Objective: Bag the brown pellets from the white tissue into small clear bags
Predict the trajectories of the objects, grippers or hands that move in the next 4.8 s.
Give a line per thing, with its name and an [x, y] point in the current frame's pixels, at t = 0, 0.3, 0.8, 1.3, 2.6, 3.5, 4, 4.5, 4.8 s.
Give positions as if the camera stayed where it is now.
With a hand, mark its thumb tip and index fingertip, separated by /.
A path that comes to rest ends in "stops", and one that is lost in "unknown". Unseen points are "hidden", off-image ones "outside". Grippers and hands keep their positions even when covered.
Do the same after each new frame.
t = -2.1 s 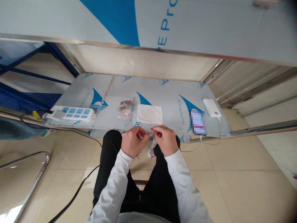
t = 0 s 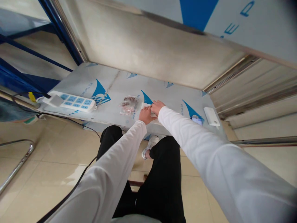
small clear zip bag: [153, 111] [153, 110] [154, 109] [173, 111] [176, 111] stops
small clear zip bag: hidden hidden hidden hidden [152, 113] [157, 119] [160, 118] [155, 113] [152, 111]
left hand: [154, 117]/[151, 107] [153, 114]/[152, 107] [154, 116]/[153, 107] [126, 111]/[129, 107] [152, 109]/[151, 111] [150, 117]/[150, 118] [154, 115]/[154, 114] [140, 120]/[139, 122] [140, 119]/[138, 122]
right hand: [154, 112]/[152, 112] [157, 112]/[152, 109] [158, 111]/[154, 108] [170, 114]/[178, 110] [150, 114]/[150, 110] [157, 120]/[158, 117] [153, 122]/[155, 113] [156, 115]/[154, 112] [154, 110]/[152, 112]

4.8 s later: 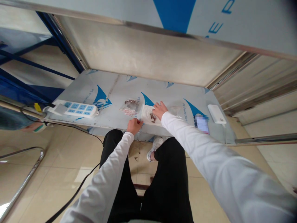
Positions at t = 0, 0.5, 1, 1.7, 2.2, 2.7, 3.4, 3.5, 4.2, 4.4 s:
small clear zip bag: [153, 113] [171, 110] [176, 111] [176, 111] [176, 111] [176, 111] hidden hidden hidden hidden
small clear zip bag: hidden hidden [131, 111] [137, 114] [149, 119] [157, 121] [153, 112] [152, 112] [172, 108] [173, 110]
left hand: [142, 122]/[140, 124] [132, 114]/[132, 110] [129, 110]/[129, 111] [136, 109]/[135, 110] [147, 118]/[145, 121] [154, 114]/[153, 118] [135, 115]/[134, 117] [135, 114]/[134, 116] [132, 113]/[133, 113] [134, 114]/[134, 111]
right hand: [156, 112]/[154, 114] [168, 110]/[175, 104] [160, 115]/[163, 110] [137, 112]/[135, 110] [153, 118]/[151, 120] [152, 127]/[154, 114] [153, 112]/[153, 113] [153, 111]/[152, 113] [168, 111]/[169, 103] [173, 113]/[179, 104]

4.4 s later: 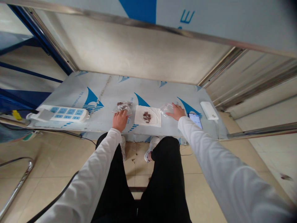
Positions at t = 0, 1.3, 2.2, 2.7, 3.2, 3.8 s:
small clear zip bag: [167, 110] [173, 112] stops
small clear zip bag: hidden [146, 123] [151, 137] [151, 140] [153, 143] [154, 144]
left hand: [127, 116]/[128, 113] [147, 121]/[146, 123] [144, 135]/[144, 137] [144, 133]/[143, 135] [147, 134]/[146, 136] [148, 135]/[145, 136]
right hand: [167, 112]/[172, 103] [147, 122]/[144, 123] [157, 136]/[154, 138] [148, 145]/[148, 129] [145, 146]/[150, 132] [146, 145]/[151, 133]

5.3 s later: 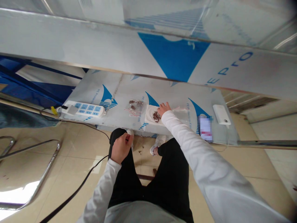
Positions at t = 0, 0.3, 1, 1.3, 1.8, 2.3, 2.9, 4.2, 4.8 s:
small clear zip bag: [157, 114] [157, 114] [157, 114] [155, 114] [172, 110] [185, 113] stops
small clear zip bag: hidden hidden hidden hidden hidden hidden [154, 122] [157, 136] [159, 136]
left hand: [133, 136]/[131, 140] [133, 137]/[133, 141] [136, 140]/[135, 144] [133, 140]/[133, 144] [137, 135]/[136, 136] [136, 114]/[137, 111] [154, 121]/[153, 120] [154, 133]/[153, 136] [155, 130]/[155, 131]

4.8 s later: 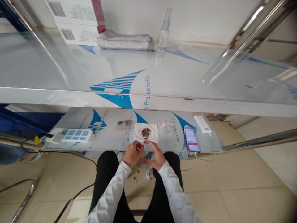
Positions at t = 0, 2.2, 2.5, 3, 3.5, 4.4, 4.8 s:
small clear zip bag: [146, 152] [144, 130] [145, 128] [160, 124] [166, 125] stops
small clear zip bag: hidden hidden hidden hidden hidden [118, 132] [138, 140]
left hand: [142, 147]/[142, 148] [128, 153]/[128, 155] [130, 152]/[130, 154] [126, 137]/[126, 133] [124, 132]/[125, 131] [118, 132]/[119, 130] [138, 138]/[138, 137]
right hand: [143, 157]/[145, 142] [145, 126]/[145, 128] [149, 127]/[146, 127] [158, 127]/[159, 120] [163, 126]/[172, 118] [156, 138]/[160, 131] [141, 138]/[138, 136]

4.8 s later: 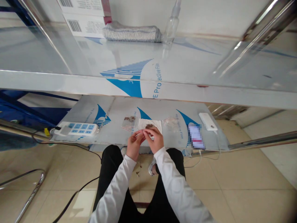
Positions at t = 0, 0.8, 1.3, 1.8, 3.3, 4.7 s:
small clear zip bag: [142, 134] [146, 139] [149, 140] [151, 139] [149, 125] [171, 123]
left hand: [143, 133]/[142, 132] [147, 136]/[146, 137] [146, 137]/[146, 138] [146, 136]/[147, 139] [127, 130]/[129, 130] [149, 141]/[149, 141]
right hand: [145, 132]/[143, 130] [148, 139]/[146, 141] [151, 143]/[148, 132] [148, 148]/[147, 130] [152, 125]/[150, 123] [151, 143]/[147, 139]

